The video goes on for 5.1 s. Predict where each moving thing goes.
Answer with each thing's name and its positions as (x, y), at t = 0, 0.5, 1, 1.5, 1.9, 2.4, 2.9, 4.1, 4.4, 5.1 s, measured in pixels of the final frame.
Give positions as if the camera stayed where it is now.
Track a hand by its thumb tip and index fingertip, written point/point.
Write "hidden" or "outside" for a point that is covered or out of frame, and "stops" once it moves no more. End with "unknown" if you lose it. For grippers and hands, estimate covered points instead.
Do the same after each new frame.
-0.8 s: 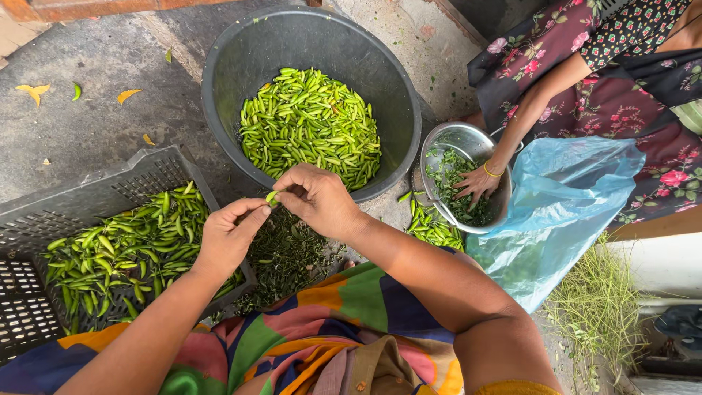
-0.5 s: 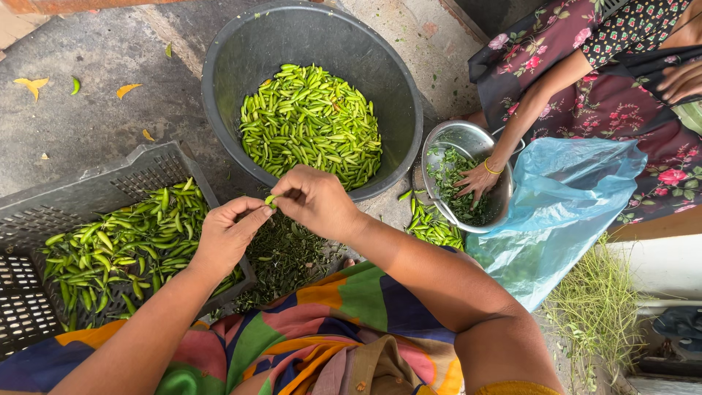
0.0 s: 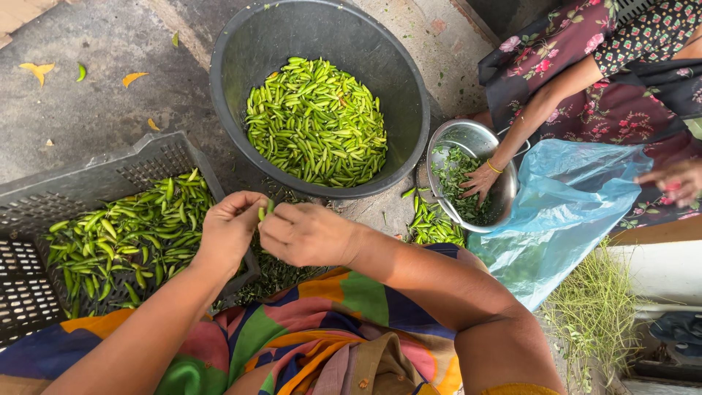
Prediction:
small green chili pepper: (265, 210) (272, 206) (277, 203) (294, 192) (293, 191) (309, 188) hidden hidden hidden hidden
left hand: (263, 202)/(266, 203) (246, 177)/(275, 191) (255, 181)/(274, 194) (278, 191)/(293, 200) (285, 198)/(291, 199) (255, 179)/(265, 184) (265, 184)/(276, 187) (275, 202)/(287, 187) (284, 209)/(281, 180) (287, 279)/(302, 256)
right hand: (279, 241)/(271, 232) (307, 192)/(306, 177) (290, 199)/(286, 197) (305, 192)/(303, 184) (298, 181)/(295, 179) (301, 173)/(294, 176) (286, 202)/(284, 205) (295, 187)/(295, 187) (289, 214)/(278, 202) (340, 169)/(338, 167)

